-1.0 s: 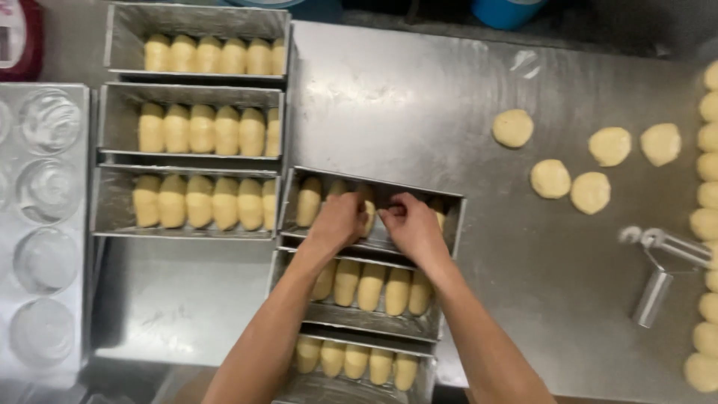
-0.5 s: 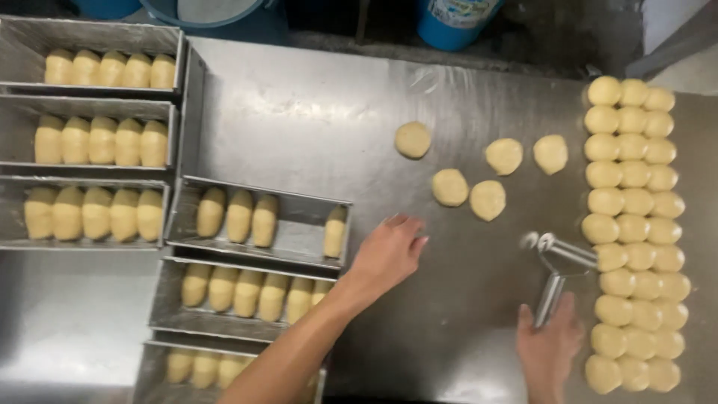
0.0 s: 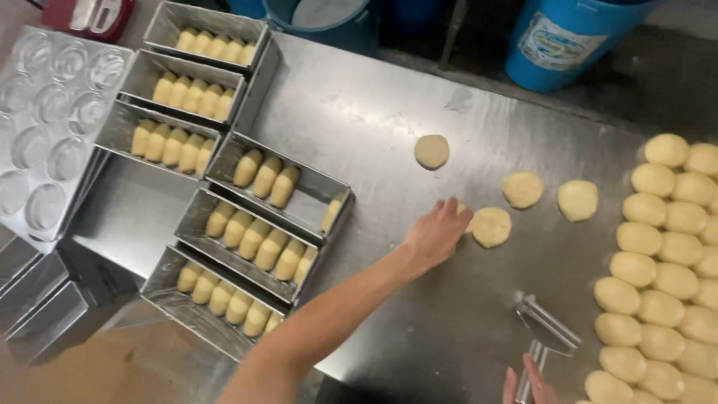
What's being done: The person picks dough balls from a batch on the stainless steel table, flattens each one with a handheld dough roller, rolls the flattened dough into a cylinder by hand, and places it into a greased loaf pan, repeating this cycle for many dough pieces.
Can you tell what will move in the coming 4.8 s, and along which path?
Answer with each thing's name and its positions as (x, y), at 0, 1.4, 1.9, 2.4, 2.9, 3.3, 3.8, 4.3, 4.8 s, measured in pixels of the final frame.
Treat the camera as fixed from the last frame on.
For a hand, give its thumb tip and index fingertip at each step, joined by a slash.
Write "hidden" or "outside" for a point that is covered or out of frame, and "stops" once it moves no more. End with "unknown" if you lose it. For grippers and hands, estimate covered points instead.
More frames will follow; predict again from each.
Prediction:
pale yellow dough piece: (460, 215) (448, 313) (442, 311) (431, 302) (428, 298) (434, 303) (434, 303) (434, 303) (439, 308)
steel handheld dough roller: (542, 336) (505, 371) (505, 369) (431, 320) (439, 292) (433, 345) (412, 340) (520, 348) (520, 348)
left hand: (451, 239)/(465, 219) (457, 364)/(465, 310) (419, 339)/(464, 322) (431, 363)/(431, 323) (433, 371)/(434, 325) (408, 403)/(420, 358) (397, 386)/(388, 362) (425, 322)/(419, 316) (424, 291)/(433, 279)
right hand: (515, 370)/(531, 360) (478, 373)/(487, 379) (490, 368)/(495, 376) (434, 316)/(438, 323) (438, 276)/(439, 291) (437, 332)/(433, 348) (410, 329)/(414, 344) (487, 363)/(479, 322) (454, 310)/(456, 294)

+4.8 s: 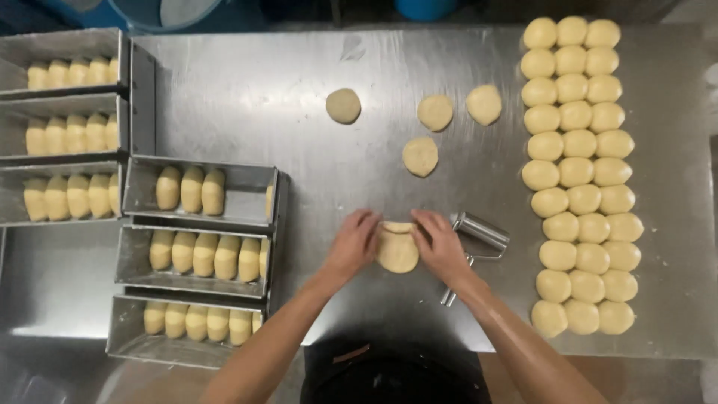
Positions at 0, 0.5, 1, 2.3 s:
pale yellow dough piece: (397, 247) (397, 255) (395, 263) (364, 293)
left hand: (380, 239)/(385, 224) (386, 247)/(384, 235) (390, 263)/(386, 248) (358, 293)/(369, 290)
right hand: (411, 244)/(409, 230) (407, 252)/(408, 239) (407, 261)/(408, 250) (364, 299)/(371, 280)

